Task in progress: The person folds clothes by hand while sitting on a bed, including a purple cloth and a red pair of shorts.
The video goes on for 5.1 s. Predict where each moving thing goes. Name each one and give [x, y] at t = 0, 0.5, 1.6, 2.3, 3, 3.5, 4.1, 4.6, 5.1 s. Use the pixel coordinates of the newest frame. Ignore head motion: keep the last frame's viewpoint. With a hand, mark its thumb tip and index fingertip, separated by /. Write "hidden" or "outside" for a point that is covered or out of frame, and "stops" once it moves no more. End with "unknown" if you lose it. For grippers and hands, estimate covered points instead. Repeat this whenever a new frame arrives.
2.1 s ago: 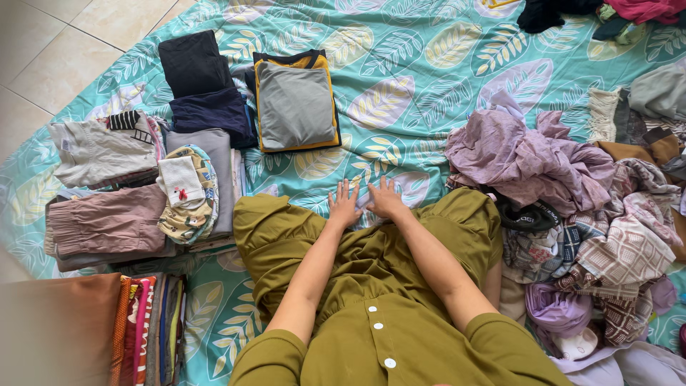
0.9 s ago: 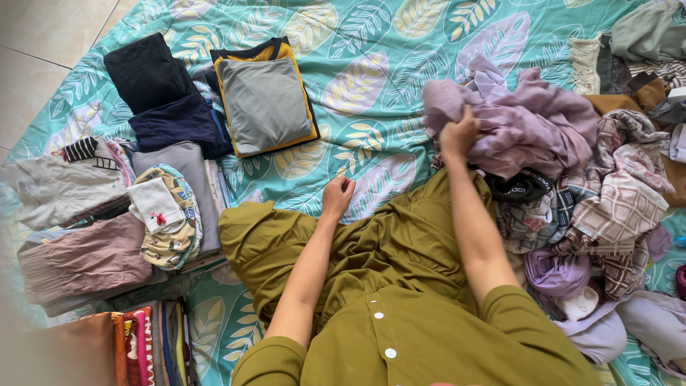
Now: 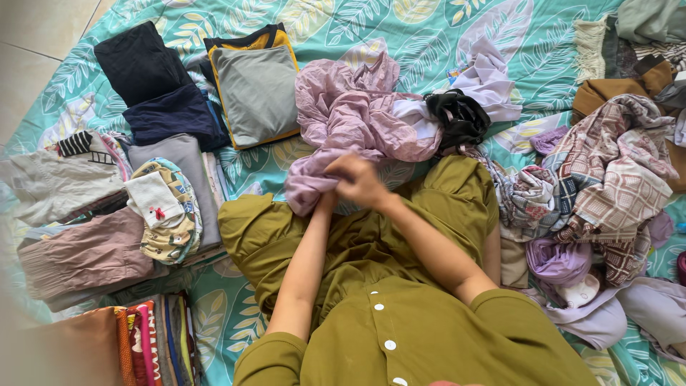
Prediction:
mauve purple cloth: [348, 123] [336, 134] [335, 132] [351, 136] [339, 136] [312, 143] [312, 151] [320, 153] [358, 133]
black garment: [459, 118] [464, 120] [487, 138] [518, 165] [564, 205] stops
pale lavender garment: [482, 86] [482, 86] [482, 86] [482, 86] [444, 109] [418, 109] [502, 113] [517, 112] [517, 112]
left hand: [339, 162]/[346, 167] [302, 158]/[315, 157] [352, 166]/[331, 139] [332, 158]/[319, 150] [309, 144]/[313, 147] [233, 154]/[242, 139] [220, 165]/[235, 141] [247, 157]/[257, 143] [259, 148]/[272, 137]
right hand: [341, 181]/[331, 170] [414, 135]/[434, 103] [534, 116]/[540, 120] unknown

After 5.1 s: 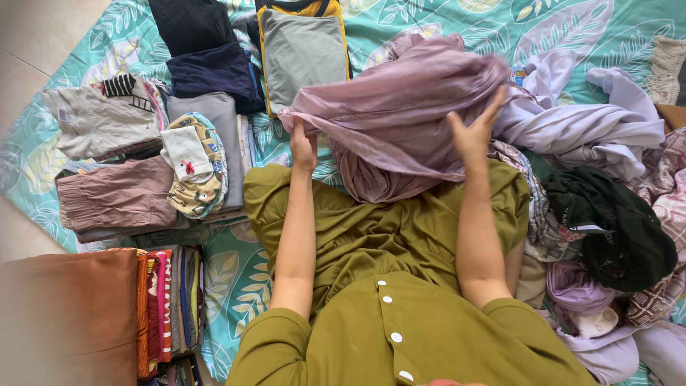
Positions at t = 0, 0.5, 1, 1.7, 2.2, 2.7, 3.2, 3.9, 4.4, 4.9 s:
mauve purple cloth: [402, 116] [416, 113] [450, 116] [434, 118] [432, 115] [432, 123] [435, 125] [401, 126] [411, 120] [416, 117]
left hand: [296, 116]/[311, 108] [404, 138]/[413, 129] [377, 156]/[371, 128] [271, 130]/[268, 126] [349, 144]/[325, 135] [374, 155]/[372, 144] [396, 157]/[405, 152] [300, 125]/[326, 104] [290, 128]/[310, 119] [404, 149]/[401, 129]
right hand: [449, 110]/[504, 82] [364, 162]/[367, 151] [484, 104]/[493, 95] [457, 123]/[492, 101] [395, 133]/[411, 133] [368, 158]/[365, 147] [396, 140]/[389, 128] [410, 124]/[401, 117] [487, 107]/[471, 98] [449, 132]/[447, 100]

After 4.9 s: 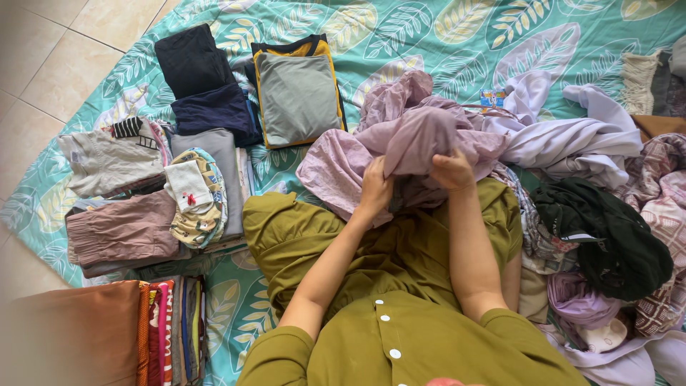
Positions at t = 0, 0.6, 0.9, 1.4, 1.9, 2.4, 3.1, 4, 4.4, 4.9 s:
mauve purple cloth: [405, 142] [396, 144] [390, 141] [396, 143] [393, 151] stops
left hand: [396, 172]/[393, 153] [328, 132]/[349, 119] [307, 134]/[328, 112] [279, 129]/[302, 107] [329, 135]/[316, 126] [419, 200]/[386, 169] [344, 169]/[357, 158] [315, 156]/[313, 139] [380, 185]/[381, 182] [382, 190]/[383, 180]
right hand: [437, 154]/[433, 125] [411, 151]/[430, 136] [398, 156]/[401, 144] [445, 138]/[442, 135] [410, 169]/[407, 169] [398, 164]/[381, 152] [394, 169]/[390, 154] [436, 141]/[431, 140] [442, 142]/[437, 145] [383, 222]/[391, 219]

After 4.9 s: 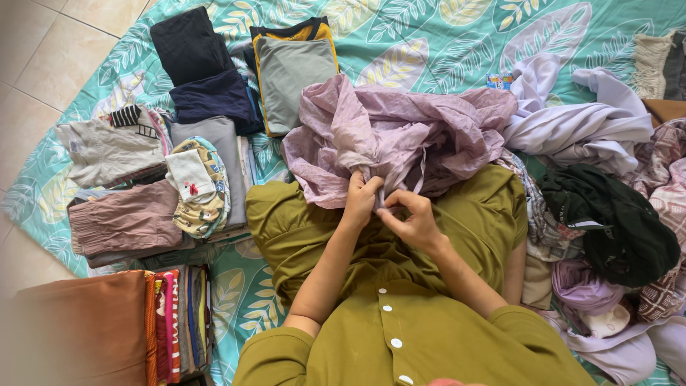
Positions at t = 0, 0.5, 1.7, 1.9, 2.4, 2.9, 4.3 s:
mauve purple cloth: [391, 137] [389, 137] [378, 84] [370, 99] [396, 113] [386, 121] [385, 125]
left hand: [382, 178]/[382, 167] [367, 194]/[376, 176] [210, 137]/[178, 124] [163, 143]/[147, 136] [338, 144]/[319, 133] [362, 159]/[364, 145] [349, 156]/[352, 143]
right hand: [383, 211]/[390, 207] [408, 172]/[400, 149] outside [646, 2]/outside [463, 113]/[464, 114] [372, 182]/[373, 173] [428, 139]/[425, 138]

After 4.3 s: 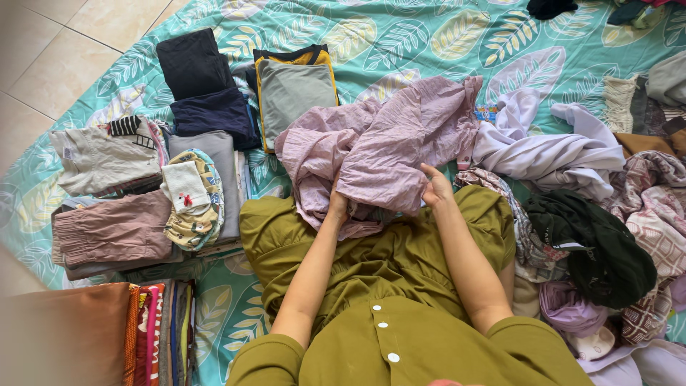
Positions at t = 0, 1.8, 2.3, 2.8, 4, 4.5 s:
mauve purple cloth: [381, 148] [391, 157] [388, 166] [398, 164] [402, 158] [402, 156]
left hand: [345, 176]/[349, 164] [168, 145]/[168, 141] [128, 177]/[122, 168] [221, 139]/[210, 131] [370, 173]/[368, 168] [369, 169]/[364, 172]
right hand: [421, 164]/[418, 162] [637, 123]/[648, 112] unknown

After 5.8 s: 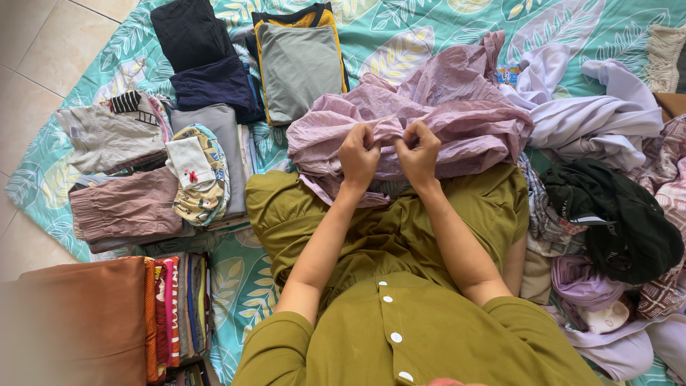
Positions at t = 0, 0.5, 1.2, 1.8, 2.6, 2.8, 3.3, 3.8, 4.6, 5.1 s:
mauve purple cloth: [413, 123] [412, 120] [413, 120] [413, 120] [413, 120] [413, 120] [414, 119] [413, 117] [414, 127] [430, 127]
left hand: [378, 138]/[368, 139] [386, 141]/[382, 136] [379, 129]/[382, 127] [382, 131]/[384, 128] [387, 136]/[383, 132] [385, 136]/[382, 133] [393, 143]/[392, 132] [390, 145]/[388, 137] [373, 202]/[376, 198] [318, 173]/[316, 164]
right hand: [401, 136]/[408, 140] [395, 139]/[400, 135] [399, 142]/[394, 129] [397, 142]/[399, 122] [397, 144]/[392, 127] [394, 146]/[393, 129] [395, 144]/[395, 128] [397, 132]/[396, 122] [508, 44]/[510, 47] [636, 27]/[632, 35]

